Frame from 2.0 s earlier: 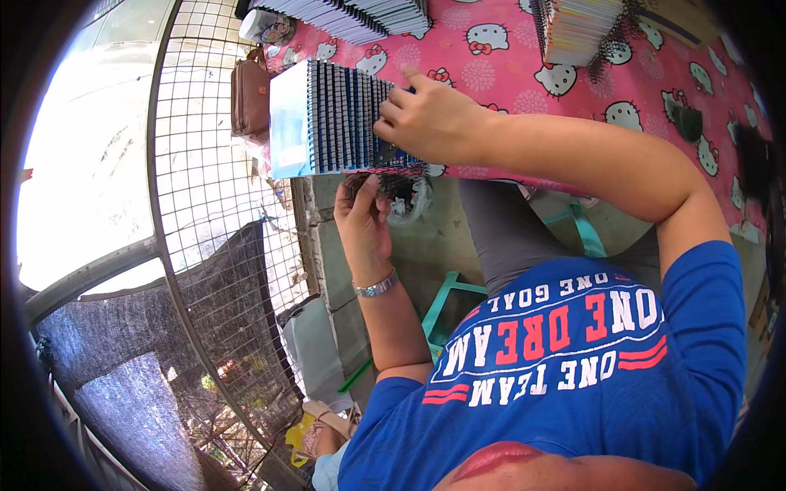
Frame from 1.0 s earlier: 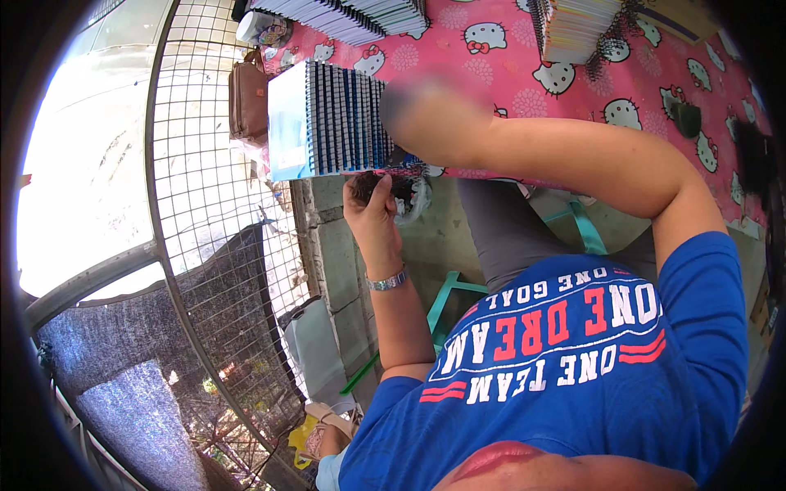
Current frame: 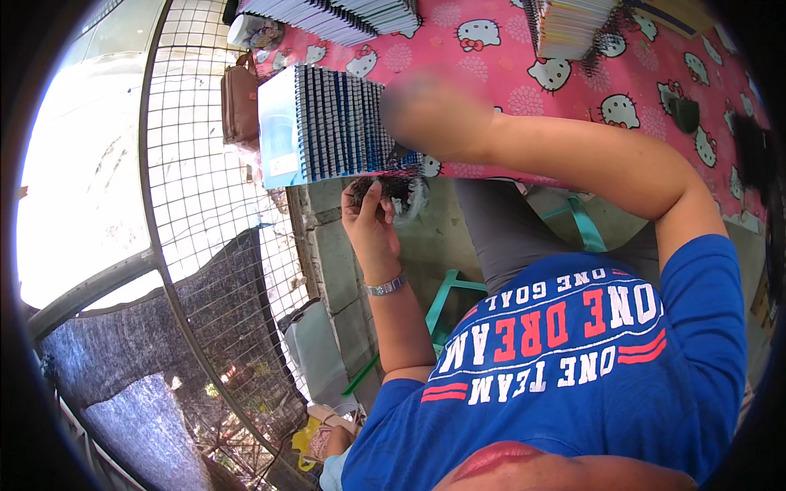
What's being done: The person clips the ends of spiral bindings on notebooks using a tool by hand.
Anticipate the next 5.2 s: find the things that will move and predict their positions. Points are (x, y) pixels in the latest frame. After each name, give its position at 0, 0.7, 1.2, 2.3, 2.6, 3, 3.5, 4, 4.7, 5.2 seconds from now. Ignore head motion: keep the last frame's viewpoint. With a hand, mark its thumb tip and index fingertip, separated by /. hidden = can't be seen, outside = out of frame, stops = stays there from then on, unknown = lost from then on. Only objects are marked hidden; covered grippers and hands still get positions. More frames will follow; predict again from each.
blue-handled wire cutters: (399, 151) (399, 156) (403, 150) (404, 156) (411, 153) (415, 150) (416, 153) (416, 156) (428, 149) (427, 152)
bunch of black spiral clippings: (365, 191) (370, 189) (368, 190) (378, 188) (377, 189) (382, 187) (384, 184) (391, 181) (391, 184) (398, 181)
left hand: (376, 183)/(366, 184) (388, 179)/(367, 177) (383, 181)/(365, 178) (396, 177)/(369, 173) (398, 178)/(368, 174) (400, 178)/(373, 174) (409, 173)/(374, 173) (415, 171)/(384, 169) (414, 173)/(386, 172) (419, 169)/(390, 169)
right hand: (412, 131)/(414, 125) (423, 147)/(425, 143) (425, 141)/(428, 137) (416, 143)/(419, 138) (422, 137)/(422, 131) (426, 137)/(429, 132) (424, 138)/(426, 131) (422, 143)/(424, 136) (445, 142)/(446, 137) (441, 142)/(440, 136)

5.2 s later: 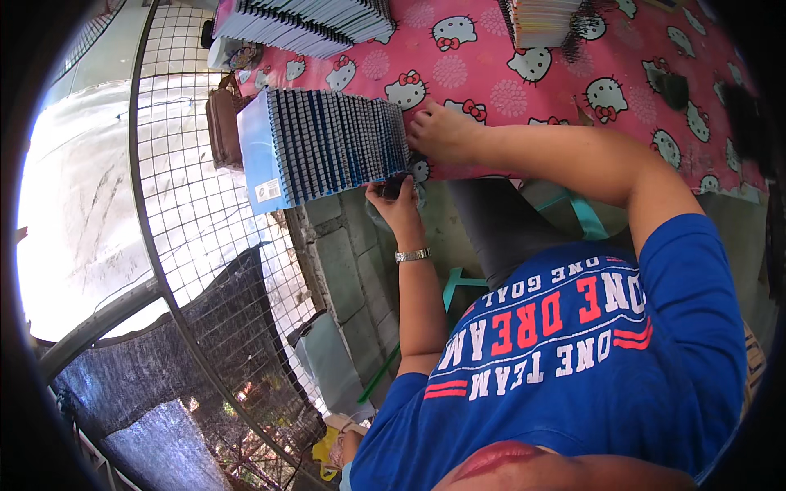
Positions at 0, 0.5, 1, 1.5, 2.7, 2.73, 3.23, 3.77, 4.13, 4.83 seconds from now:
blue-handled wire cutters: (415, 157) (414, 161) (415, 162) (416, 161) (336, 183) (334, 181) (339, 185) (349, 181) (356, 180) (365, 183)
left hand: (409, 175)/(381, 178) (408, 177)/(381, 180) (411, 177)/(382, 178) (410, 178)/(382, 180) (291, 152)/(261, 141) (297, 151)/(267, 140) (306, 153)/(284, 140) (311, 167)/(285, 138) (307, 167)/(285, 134) (307, 172)/(285, 135)
right hand: (428, 146)/(426, 140) (419, 148)/(415, 139) (425, 148)/(419, 137) (441, 162)/(440, 152) (361, 204)/(325, 170) (360, 203)/(325, 168) (359, 206)/(328, 171) (359, 194)/(339, 165) (361, 197)/(351, 167) (367, 188)/(366, 180)

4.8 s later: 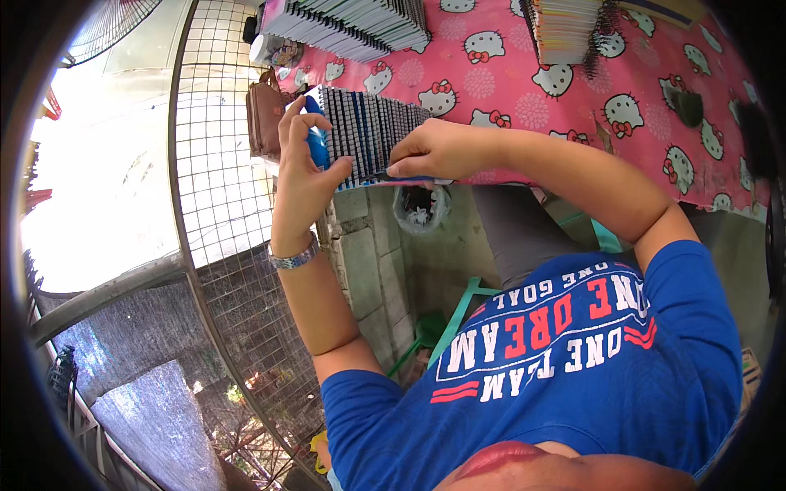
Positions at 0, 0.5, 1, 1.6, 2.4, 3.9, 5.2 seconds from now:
blue-handled wire cutters: (395, 176) (402, 164) (409, 165) (398, 166) (409, 166) (430, 171) (435, 170)
left hand: (343, 159)/(327, 124) (343, 159)/(326, 124) (346, 157)/(325, 121) (353, 159)/(329, 108) stops
right hand: (397, 179)/(396, 173) (412, 184)/(396, 157) (415, 188)/(402, 171) (405, 181)/(388, 160) (414, 177)/(404, 160) (425, 182)/(415, 166) (433, 183)/(431, 176)

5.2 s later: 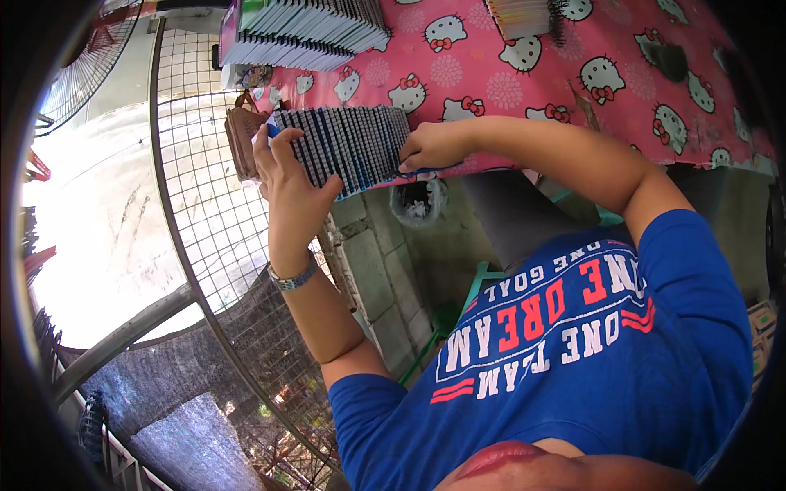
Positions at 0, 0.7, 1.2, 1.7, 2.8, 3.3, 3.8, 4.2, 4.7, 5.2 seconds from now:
blue-handled wire cutters: (415, 169) (408, 167) (408, 162) (417, 169) (420, 163) (421, 158) (424, 157) stops
right hand: (414, 183)/(412, 175) (413, 184)/(399, 163) (412, 182)/(397, 163) (417, 177)/(406, 162) (419, 171)/(409, 156) (433, 172)/(413, 157) (431, 173)/(423, 163) (438, 174)/(424, 163) (435, 170)/(428, 161) (446, 168)/(424, 157)

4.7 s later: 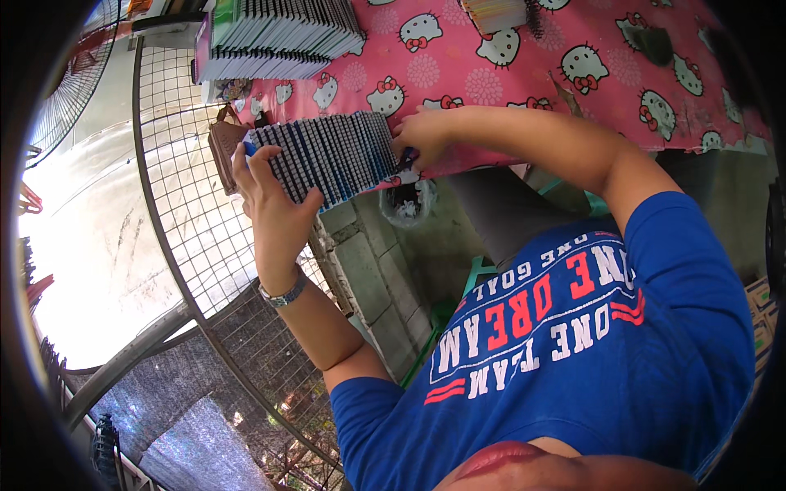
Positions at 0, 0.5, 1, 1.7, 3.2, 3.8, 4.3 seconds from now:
blue-handled wire cutters: (407, 158) (412, 157) (409, 159) (415, 152) hidden hidden (493, 105)
left hand: (307, 190)/(275, 148) (307, 189)/(275, 148) (308, 185)/(273, 145) (391, 176)/(391, 152) (390, 175)/(395, 152) (409, 214)/(413, 200) (336, 180)/(343, 161)
right hand: (420, 170)/(412, 161) (431, 166)/(409, 156) (427, 165)/(404, 154) (434, 162)/(412, 147) (419, 164)/(419, 159) (423, 157)/(423, 149) (493, 118)/(477, 95)

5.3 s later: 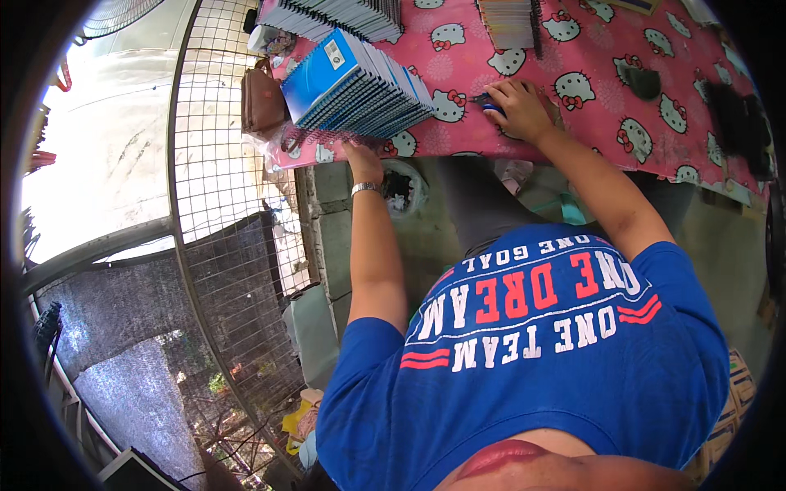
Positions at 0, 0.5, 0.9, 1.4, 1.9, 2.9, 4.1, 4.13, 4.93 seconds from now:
blue-handled wire cutters: (489, 103) (464, 55) (404, 64) (395, 75) (407, 71) (405, 81) (419, 85) (422, 84) (428, 94)
stack of blue spiral notebooks: (354, 90) (379, 72) stops
small bunch of black spiral clippings: hidden hidden hidden hidden hidden (366, 116) (377, 121) (378, 119) (382, 125)
left hand: (340, 135)/(361, 120) (395, 136)/(423, 127) (340, 126)/(354, 116) (375, 104)/(369, 108) (371, 106)/(372, 105) (381, 114)/(380, 113) (390, 117)/(387, 119) (392, 117)/(389, 119) (402, 122)/(395, 120)
right hand: (495, 109)/(491, 86) (463, 65)/(458, 36) (445, 65)/(409, 41) (430, 78)/(416, 54) (421, 53)/(420, 46) (424, 64)/(423, 55) (443, 69)/(440, 66) (438, 67)/(434, 64) (444, 78)/(440, 71)

